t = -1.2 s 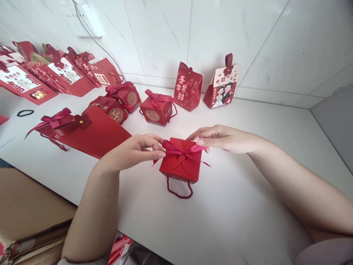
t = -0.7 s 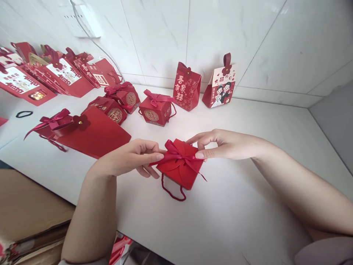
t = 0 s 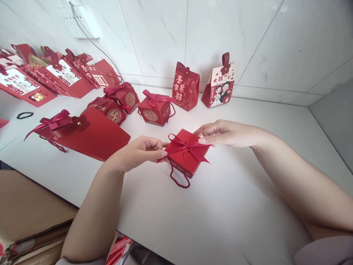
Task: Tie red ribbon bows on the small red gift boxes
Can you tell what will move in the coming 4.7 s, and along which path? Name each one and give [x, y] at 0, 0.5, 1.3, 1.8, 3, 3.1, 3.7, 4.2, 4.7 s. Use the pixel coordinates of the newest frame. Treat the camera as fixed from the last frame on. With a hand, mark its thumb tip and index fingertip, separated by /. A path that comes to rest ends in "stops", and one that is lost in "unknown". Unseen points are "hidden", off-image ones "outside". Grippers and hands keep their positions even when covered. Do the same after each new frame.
small red gift box with ribbon bow and cord handles: [185, 153] [184, 154] [185, 158] [185, 162] [182, 161] [183, 160] [180, 160] [178, 158] [177, 160]
left hand: [169, 154]/[158, 160] [168, 154]/[156, 162] [159, 164]/[147, 164] [185, 155]/[183, 154] [182, 155]/[181, 149] [172, 151]/[177, 143] [170, 154]/[167, 155] [165, 153]/[149, 155] [161, 162]/[147, 173]
right hand: [202, 145]/[196, 147] [199, 143]/[197, 148] [194, 141]/[193, 152] [190, 143]/[194, 153] [211, 161]/[222, 165] [203, 136]/[207, 140] [191, 148]/[195, 149] [188, 146]/[197, 153] [190, 148]/[199, 155]

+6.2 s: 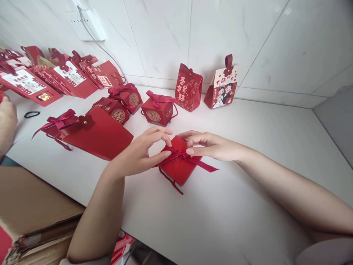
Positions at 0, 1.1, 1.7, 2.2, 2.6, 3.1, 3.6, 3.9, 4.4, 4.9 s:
small red gift box with ribbon bow and cord handles: [179, 162] [181, 163] [180, 161] [179, 164] [181, 164] [184, 165] stops
left hand: [171, 152]/[171, 150] [177, 155]/[166, 162] [173, 153]/[163, 159] [172, 152]/[162, 161] [182, 155]/[170, 162] [188, 156]/[184, 158] [186, 158]/[184, 160] [187, 159]/[184, 160] [187, 160]/[184, 160] [171, 156]/[167, 157]
right hand: [188, 152]/[193, 158] [191, 152]/[202, 158] [193, 149]/[199, 156] [193, 150]/[191, 159] [194, 146]/[195, 158] [189, 143]/[199, 156] [188, 147]/[200, 158] [190, 153]/[200, 160] [190, 152]/[204, 157] [191, 144]/[185, 151]

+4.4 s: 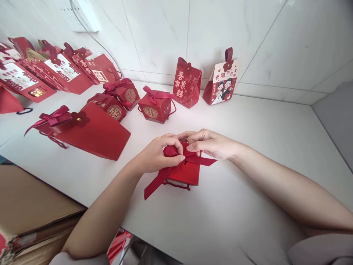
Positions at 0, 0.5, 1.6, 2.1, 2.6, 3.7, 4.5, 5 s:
left hand: [185, 158]/[182, 158] [169, 153]/[165, 154] [180, 153]/[181, 152] [180, 155]/[181, 155] [181, 154]/[181, 153] [173, 152]/[166, 159] [183, 151]/[181, 151] [187, 160]/[185, 161]
right hand: [188, 150]/[202, 155] [189, 141]/[183, 148] [187, 148]/[199, 152] [186, 148]/[195, 153] [190, 138]/[197, 152] [193, 145]/[203, 151] [191, 140]/[198, 151] [184, 137]/[181, 148]

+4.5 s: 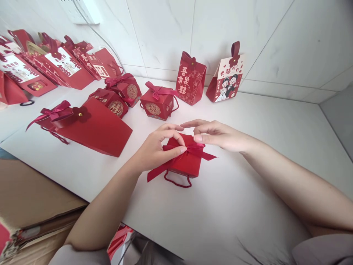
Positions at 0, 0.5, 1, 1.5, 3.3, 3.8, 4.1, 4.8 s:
small red gift box with ribbon bow and cord handles: [184, 157] [188, 163] [181, 153] [182, 154] [178, 154] [182, 160] stops
left hand: [186, 148]/[184, 149] [190, 157]/[187, 158] [183, 144]/[178, 147] [185, 145]/[181, 148] [183, 145]/[163, 146] [178, 163]/[174, 153] [178, 145]/[168, 154] [190, 154]/[170, 158]
right hand: [194, 137]/[201, 148] [188, 133]/[184, 146] [205, 148]/[212, 156] [204, 173]/[212, 181] [218, 225]/[227, 239] [203, 144]/[196, 144] [194, 146]/[197, 148] [194, 148]/[204, 152]

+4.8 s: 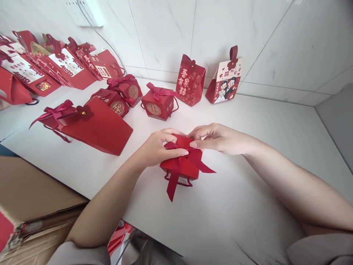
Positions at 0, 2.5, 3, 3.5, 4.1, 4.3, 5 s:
small red gift box with ribbon bow and cord handles: [181, 157] [186, 131] [178, 124] [185, 124] [181, 118] [171, 123] [177, 122]
left hand: [189, 152]/[170, 156] [175, 140]/[171, 112] unknown
right hand: [193, 147]/[203, 151] [189, 144]/[197, 111] [190, 138]/[189, 120] [194, 132]/[186, 124] [189, 138]/[197, 115] [188, 146]/[190, 121] [194, 138]/[192, 119]

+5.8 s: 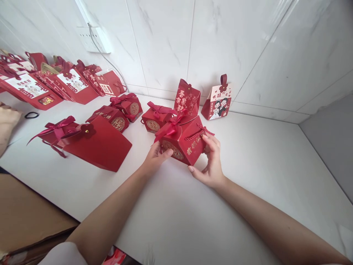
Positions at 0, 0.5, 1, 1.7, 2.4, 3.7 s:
small red gift box with ribbon bow and cord handles: [183, 140] [176, 143] [169, 138] [177, 143] [178, 143] [170, 180]
left hand: [172, 149]/[175, 137] [164, 148]/[178, 139] [148, 134]/[174, 134] [156, 135]/[186, 152] [159, 135]/[184, 153] [153, 134]/[156, 134]
right hand: [188, 165]/[204, 136] [182, 175]/[191, 159] [186, 166]/[187, 145] [190, 160]/[198, 139] [191, 158]/[196, 137] [206, 138]/[200, 145]

